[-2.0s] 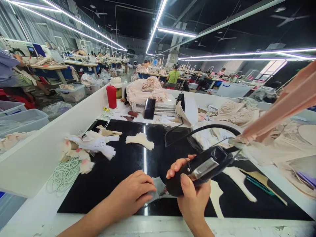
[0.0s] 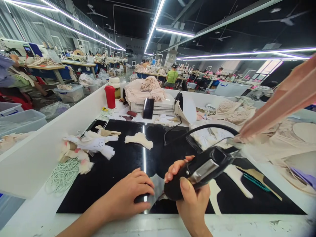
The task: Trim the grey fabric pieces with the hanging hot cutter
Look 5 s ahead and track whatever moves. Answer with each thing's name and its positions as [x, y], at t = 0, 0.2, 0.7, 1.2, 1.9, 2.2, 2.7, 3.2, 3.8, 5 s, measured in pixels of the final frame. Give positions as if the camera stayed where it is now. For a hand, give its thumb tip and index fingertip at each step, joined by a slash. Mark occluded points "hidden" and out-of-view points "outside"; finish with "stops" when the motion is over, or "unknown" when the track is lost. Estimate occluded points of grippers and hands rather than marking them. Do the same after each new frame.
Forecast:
black hot cutter: [198, 171] [214, 165] [210, 164] [217, 163] [214, 158] [213, 151] [227, 146] stops
sheer grey fabric piece: [156, 188] [159, 187] [160, 187] [160, 187] [156, 190] [155, 189] [154, 189] [145, 157] [141, 140] [139, 139]
left hand: [148, 206]/[156, 200] [151, 207]/[158, 199] [153, 212]/[163, 198] [153, 212]/[164, 198] [147, 185]/[152, 176] [145, 186]/[149, 185] [148, 184]/[150, 185] [139, 155]/[139, 150] [141, 138]/[140, 133] [198, 199]/[199, 204]
right hand: [181, 173]/[187, 161] [196, 164]/[204, 156] [192, 163]/[201, 156] [198, 161]/[208, 154] [197, 160]/[205, 154] [205, 157]/[202, 154] [170, 180]/[165, 171] [152, 157]/[150, 161] [143, 140]/[144, 141] [220, 199]/[208, 196]

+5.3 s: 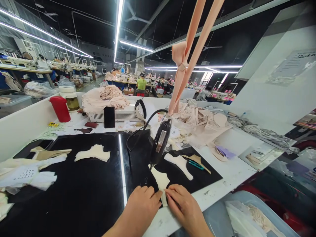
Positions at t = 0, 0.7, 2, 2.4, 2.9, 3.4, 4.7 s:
sheer grey fabric piece: [161, 180] [161, 182] [150, 209] [122, 216] [102, 221] [100, 210] [108, 202]
left hand: [157, 200]/[161, 192] [159, 204]/[159, 197] [151, 195]/[151, 197] [123, 199]/[123, 202] [102, 205]/[99, 207] [98, 194]/[104, 193] [103, 200]/[109, 191]
right hand: [169, 194]/[162, 194] [169, 192]/[165, 197] [165, 196]/[154, 197] [140, 208]/[139, 205] [125, 215]/[126, 221] unknown

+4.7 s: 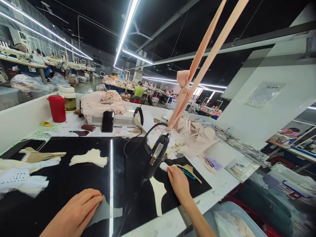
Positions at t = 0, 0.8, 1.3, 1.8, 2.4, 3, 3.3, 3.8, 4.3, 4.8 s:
sheer grey fabric piece: [164, 167] [166, 168] [164, 167] [163, 166] [163, 166] [172, 169] [185, 172] [165, 196] outside [100, 231]
left hand: [97, 209]/[103, 200] [97, 208]/[103, 201] [97, 208]/[104, 200] [97, 207]/[104, 201] [98, 207]/[103, 202] [97, 207]/[103, 201] [98, 207]/[104, 199] [97, 203]/[103, 196] [111, 236]/[110, 225] [103, 221]/[99, 227]
right hand: [165, 171]/[166, 166] [167, 172]/[168, 167] [167, 170]/[169, 166] [166, 168]/[168, 164] [164, 168]/[168, 164] [172, 165]/[174, 162] [189, 162]/[190, 160] [165, 180]/[165, 188] [103, 225]/[108, 228] [110, 235]/[104, 229]

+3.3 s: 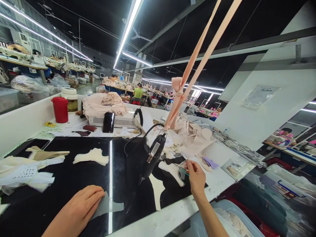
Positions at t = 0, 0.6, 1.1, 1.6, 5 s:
sheer grey fabric piece: [183, 170] [163, 191] [114, 229] [104, 220] outside
left hand: [101, 202]/[105, 195] [100, 198]/[105, 192] [114, 224]/[113, 216] [107, 211]/[103, 218] outside
right hand: [186, 161]/[187, 159] [163, 176]/[163, 184] [107, 215]/[111, 219] [113, 223]/[107, 220] [106, 219]/[108, 231]

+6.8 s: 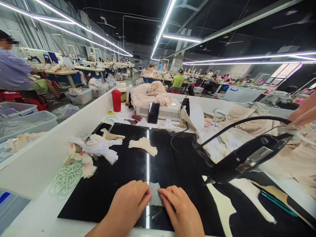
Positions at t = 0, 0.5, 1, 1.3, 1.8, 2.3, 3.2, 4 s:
black hot cutter: [247, 158] [247, 158] [247, 158] [247, 158] [247, 158] [241, 159] [192, 159] [193, 159]
sheer grey fabric piece: [155, 196] [155, 196] [155, 196] [155, 196] [160, 197] [163, 199] [162, 195] [162, 195]
sheer grey fabric piece: [155, 195] [155, 195] [155, 189] [156, 189] [160, 197] stops
left hand: [146, 194]/[146, 199] [146, 191]/[146, 197] [159, 201]/[162, 200] [159, 202]/[160, 199] [162, 205]/[159, 199] [163, 209]/[159, 203] stops
right hand: [164, 195]/[158, 193] [163, 194]/[158, 193] [163, 195]/[158, 193] [163, 195]/[158, 192] [196, 196]/[195, 188] [222, 161]/[226, 146] [178, 162]/[187, 151] [179, 162]/[187, 150]

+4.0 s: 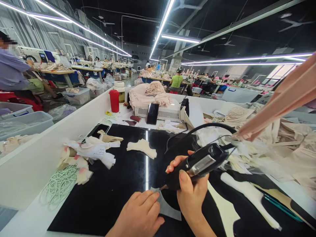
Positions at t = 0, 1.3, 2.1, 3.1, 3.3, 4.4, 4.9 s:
black hot cutter: [197, 165] [190, 163] [239, 189] [246, 202] [255, 202] [162, 189] [157, 187]
sheer grey fabric piece: [162, 203] [163, 203] [168, 207] [169, 209] [170, 214] [135, 216] [132, 213]
sheer grey fabric piece: [162, 203] [163, 203] [164, 205] [164, 206] [164, 207] [142, 210] [140, 208]
left hand: [166, 216]/[159, 208] [166, 217]/[159, 207] [166, 225]/[163, 208] [166, 223]/[163, 207] [163, 218]/[164, 207] [129, 212]/[134, 210] [129, 212]/[135, 206]
right hand: [180, 167]/[189, 155] [174, 165]/[182, 153] [214, 186]/[219, 172] [218, 195]/[221, 180] [209, 194]/[218, 179] [154, 182]/[163, 168] [151, 181]/[160, 169]

